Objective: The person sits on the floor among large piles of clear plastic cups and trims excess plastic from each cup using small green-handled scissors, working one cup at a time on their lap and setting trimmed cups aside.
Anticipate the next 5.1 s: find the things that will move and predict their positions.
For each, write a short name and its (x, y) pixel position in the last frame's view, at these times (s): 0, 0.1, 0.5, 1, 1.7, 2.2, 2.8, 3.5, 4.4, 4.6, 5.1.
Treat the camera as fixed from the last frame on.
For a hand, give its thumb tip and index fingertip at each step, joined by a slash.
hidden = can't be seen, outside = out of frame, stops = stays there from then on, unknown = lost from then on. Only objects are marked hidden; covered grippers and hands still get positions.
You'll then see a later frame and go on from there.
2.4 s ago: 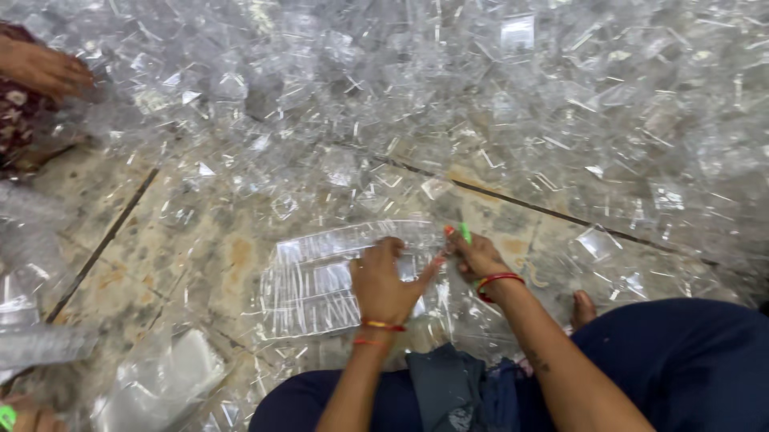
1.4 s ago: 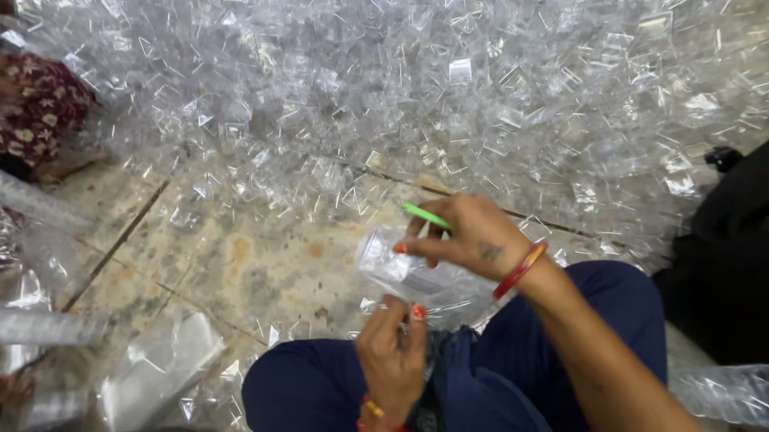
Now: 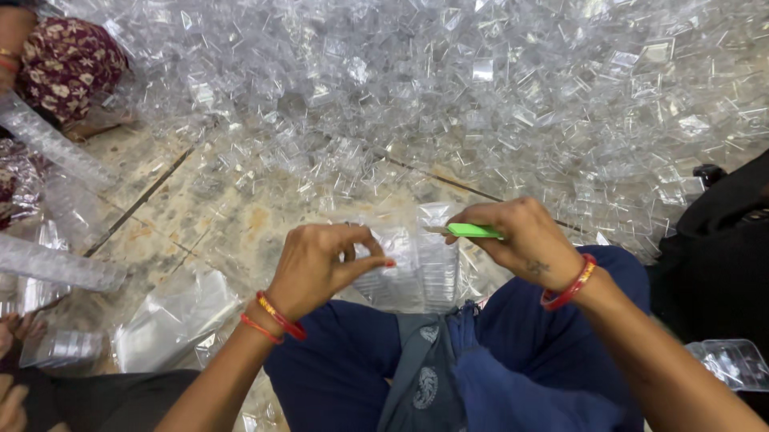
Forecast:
green-handled cutter: (471, 230) (481, 229) (474, 252) (500, 212) (492, 249) (492, 255) (559, 281) (545, 164) (482, 204) (479, 208) (498, 181)
clear bag of stacked plastic cups: (406, 262) (409, 263) (408, 257) (413, 246) (413, 263) (412, 239) (449, 250) stops
small clear plastic cup: hidden hidden hidden hidden hidden (317, 229) (450, 269) (448, 185) (418, 183) stops
left hand: (386, 263)/(371, 254) (386, 259)/(371, 252) (397, 261)/(383, 249) (337, 256)/(316, 246) (376, 294)/(352, 243) (315, 254)/(301, 190) (465, 290)/(427, 255) (433, 183)/(418, 145) (451, 180)/(406, 152) stops
right hand: (462, 240)/(451, 228) (472, 238)/(459, 221) (465, 265)/(466, 247) (492, 210)/(488, 201) (486, 254)/(473, 237) (472, 260)/(464, 235) (548, 290)/(531, 246) (533, 177)/(521, 166) (447, 218)/(482, 214) (451, 215)/(479, 212) (455, 205)/(508, 195)

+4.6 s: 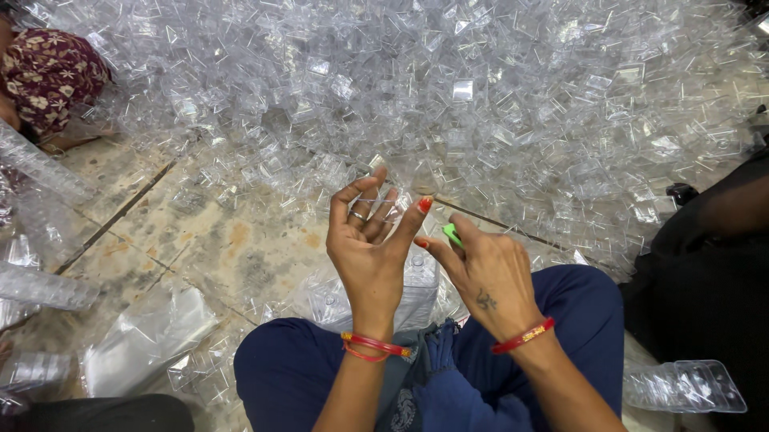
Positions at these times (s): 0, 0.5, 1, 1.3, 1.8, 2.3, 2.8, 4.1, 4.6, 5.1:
green-handled cutter: (453, 234) (470, 209) (470, 204) (465, 211) (522, 191) (508, 214) (494, 217) (518, 205) (536, 206) (531, 216)
small clear plastic cup: (390, 211) (392, 210) (393, 209) (399, 212) (406, 202) (430, 233) (426, 233) (432, 224) (451, 226) (458, 238)
left hand: (421, 209)/(376, 181) (422, 209)/(377, 181) (419, 209)/(380, 183) (423, 212)/(383, 187) (402, 208)/(376, 169) (442, 262)/(435, 220) (426, 263)/(440, 242) (419, 228)/(409, 211) (439, 258)/(436, 234) (396, 235)/(412, 181)
right hand: (424, 242)/(454, 238) (426, 232)/(481, 221) (425, 233)/(491, 224) (430, 229)/(491, 232) (482, 188)/(483, 175) (458, 236)/(472, 230) (446, 244)/(461, 236) (456, 213)/(477, 216) (472, 211)/(490, 213) (485, 232)/(497, 230)

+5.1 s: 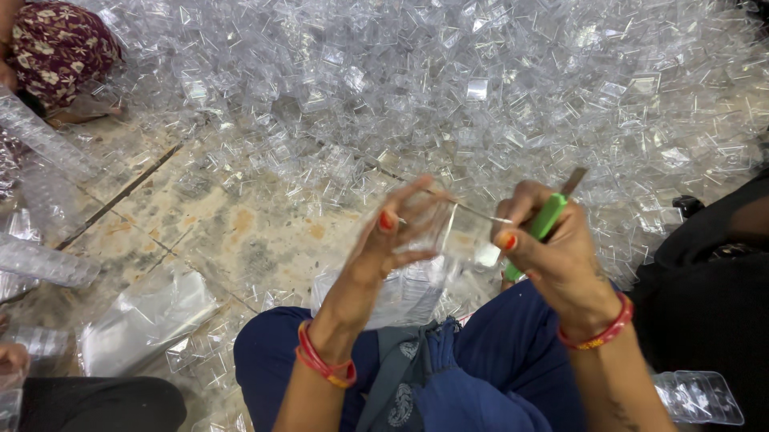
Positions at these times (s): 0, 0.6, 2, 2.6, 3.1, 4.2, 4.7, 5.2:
green-handled cutter: (547, 218) (486, 249) (470, 264) (489, 252) (481, 256) (329, 279) (328, 276) (448, 256)
clear bag of stacked plastic cups: (394, 292) (394, 292) (394, 292) (394, 292) (394, 292) (394, 292) (394, 292) (372, 282)
small clear plastic cup: (471, 236) (411, 219) (417, 220) (436, 230) (426, 228) (307, 283) hidden hidden
left hand: (412, 229)/(427, 176) (427, 239)/(419, 190) (436, 241)/(421, 193) (459, 274)/(426, 183) (436, 268)/(406, 171) (310, 303)/(308, 241) (309, 295)/(307, 239) (330, 301)/(327, 286)
right hand: (499, 232)/(510, 230) (489, 241)/(475, 252) (435, 268)/(467, 278) (464, 245)/(460, 250) (478, 226)/(443, 214) (332, 309)/(303, 262) (331, 305)/(312, 263) (427, 278)/(428, 255)

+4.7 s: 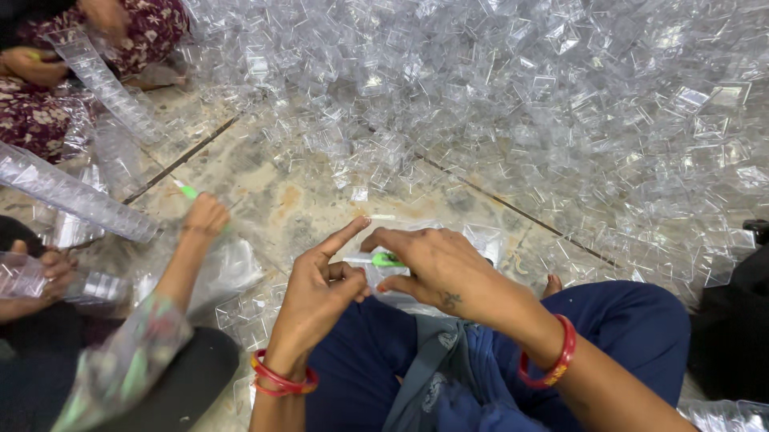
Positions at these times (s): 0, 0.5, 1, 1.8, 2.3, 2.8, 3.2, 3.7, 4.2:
green-handled cutter: (386, 259) (507, 254) (552, 228) (581, 243) (645, 298) outside outside (767, 424) outside
clear bag of stacked plastic cups: (427, 266) (432, 270) (447, 264) (472, 263) (522, 289) (589, 328) (588, 364) (573, 387) (585, 377)
left hand: (362, 275)/(364, 222) (385, 284)/(383, 269) (375, 235)/(358, 227) (481, 182)/(470, 164) (411, 239)/(411, 247) (455, 286)/(456, 282) (455, 308)/(462, 306) (460, 312)/(461, 309) (474, 301)/(444, 286)
right hand: (386, 287)/(371, 245) (483, 273)/(485, 251) (527, 236)/(527, 223) (552, 231)/(550, 235) (627, 287)/(638, 293) (754, 358)/(756, 371) outside/(761, 404) (725, 410)/(725, 399) (738, 422)/(743, 423)

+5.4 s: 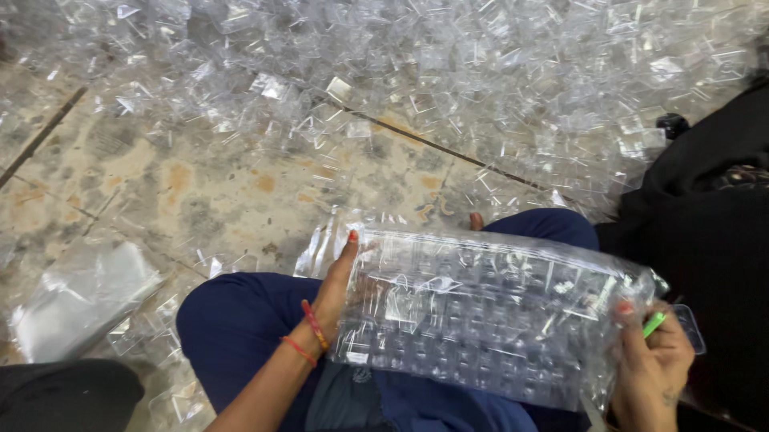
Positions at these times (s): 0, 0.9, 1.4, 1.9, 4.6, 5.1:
green-handled cutter: (652, 324) (392, 162) (408, 156) (444, 176) hidden hidden
clear bag of stacked plastic cups: (487, 314) (330, 243) (303, 232) (299, 229) outside outside
left hand: (352, 241)/(380, 247) (321, 188)/(328, 158) (245, 168)/(244, 166) (274, 230)/(255, 188) outside outside
right hand: (625, 305)/(622, 311) (378, 174)/(377, 156) (388, 178)/(395, 157) (418, 193)/(415, 178) unknown

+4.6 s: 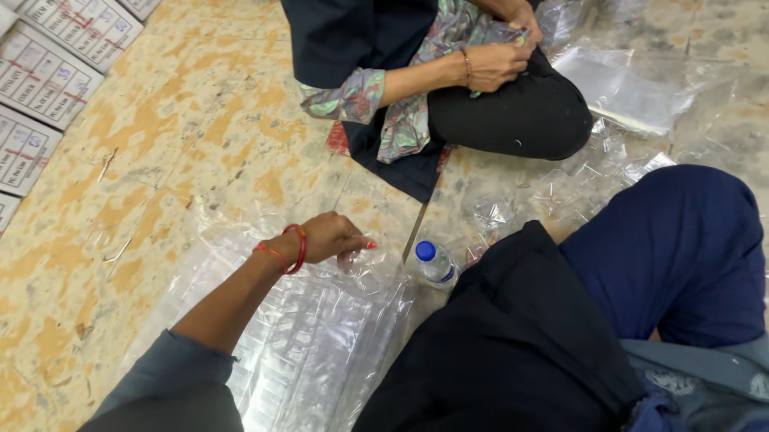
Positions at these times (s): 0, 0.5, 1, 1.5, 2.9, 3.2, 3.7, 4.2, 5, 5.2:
clear bag of stacked plastic cups: (318, 342) (294, 310) hidden hidden hidden hidden hidden hidden hidden hidden
left hand: (370, 246)/(354, 258) (389, 348)/(419, 293) (626, 312)/(673, 278) (684, 277)/(712, 259) outside outside outside outside outside outside

